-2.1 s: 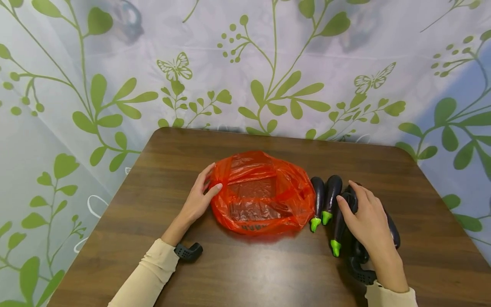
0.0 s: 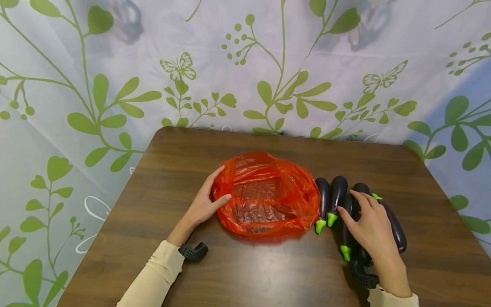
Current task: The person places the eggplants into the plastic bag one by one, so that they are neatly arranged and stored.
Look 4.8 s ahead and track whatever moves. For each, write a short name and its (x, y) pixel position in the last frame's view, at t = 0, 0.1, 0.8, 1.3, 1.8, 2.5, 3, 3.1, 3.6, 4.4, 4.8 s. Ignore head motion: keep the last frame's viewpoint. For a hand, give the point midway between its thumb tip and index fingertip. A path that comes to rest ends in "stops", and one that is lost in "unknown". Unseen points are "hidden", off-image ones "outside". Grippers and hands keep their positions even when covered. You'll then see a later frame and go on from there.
dark purple eggplant with green stem: (348, 226) (348, 226) (349, 227) (352, 225) (350, 222) (350, 220) (348, 215) (347, 214) (341, 208) (322, 203) (311, 198)
right hand: (350, 202) (350, 202) (352, 202) (353, 197) (353, 197) (356, 195) (354, 190) (353, 188) (346, 182) (326, 177) (315, 172)

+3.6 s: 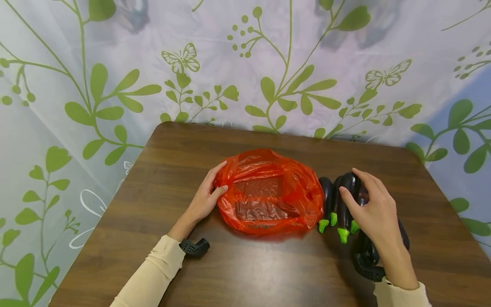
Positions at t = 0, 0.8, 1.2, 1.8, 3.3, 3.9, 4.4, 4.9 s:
dark purple eggplant with green stem: (346, 206) (328, 201) (317, 197) (296, 191) (265, 191) (255, 194) (248, 197) (243, 201)
right hand: (351, 181) (332, 175) (320, 171) (298, 165) (265, 165) (255, 170) (247, 176) (242, 181)

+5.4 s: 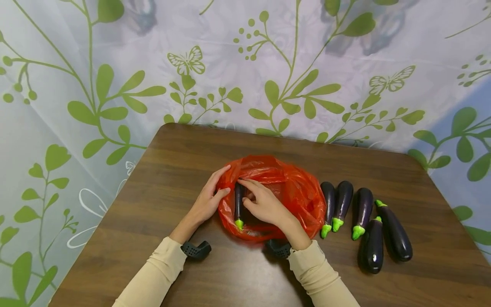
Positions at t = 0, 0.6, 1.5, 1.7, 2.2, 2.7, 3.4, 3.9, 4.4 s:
right hand: (244, 190) (238, 192) (236, 196) (235, 195) (235, 194) (237, 194) (244, 190) (258, 179) (278, 170)

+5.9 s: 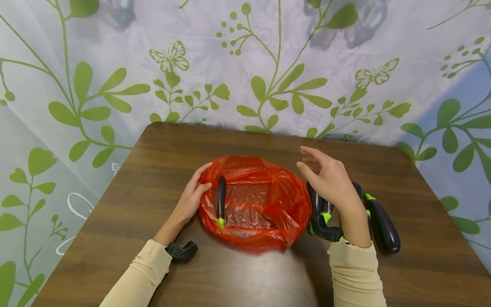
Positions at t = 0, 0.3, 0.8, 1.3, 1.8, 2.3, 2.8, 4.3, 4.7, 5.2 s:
right hand: (303, 157) (308, 157) (311, 160) (316, 163) (320, 166) (319, 171) (318, 175) (312, 180) stops

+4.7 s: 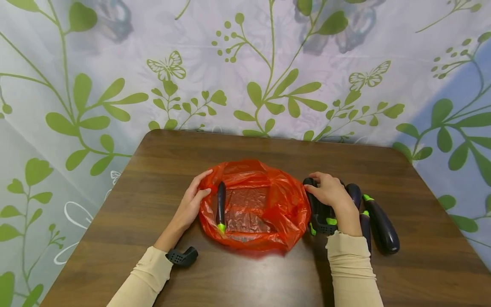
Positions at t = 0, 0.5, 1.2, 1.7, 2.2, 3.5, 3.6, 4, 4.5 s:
dark purple eggplant with green stem: (313, 204) (313, 203) (313, 201) (313, 201) (316, 198) (311, 186) (309, 186) (302, 184) (291, 184)
right hand: (311, 182) (310, 181) (310, 180) (312, 180) (318, 175) (314, 163) (312, 163) (305, 162) (292, 162)

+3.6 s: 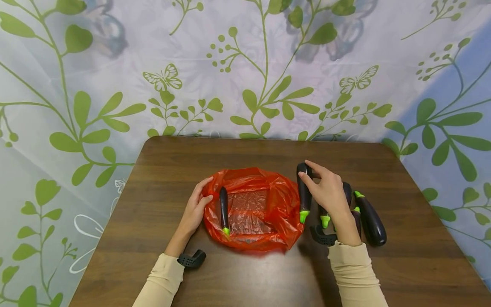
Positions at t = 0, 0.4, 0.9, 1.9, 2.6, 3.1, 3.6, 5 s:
dark purple eggplant with green stem: (305, 192) (299, 191) (288, 191) (267, 196) (253, 202) (246, 206) (239, 208) (235, 210)
right hand: (307, 168) (300, 168) (289, 168) (267, 173) (251, 179) (245, 183) (238, 186) (234, 189)

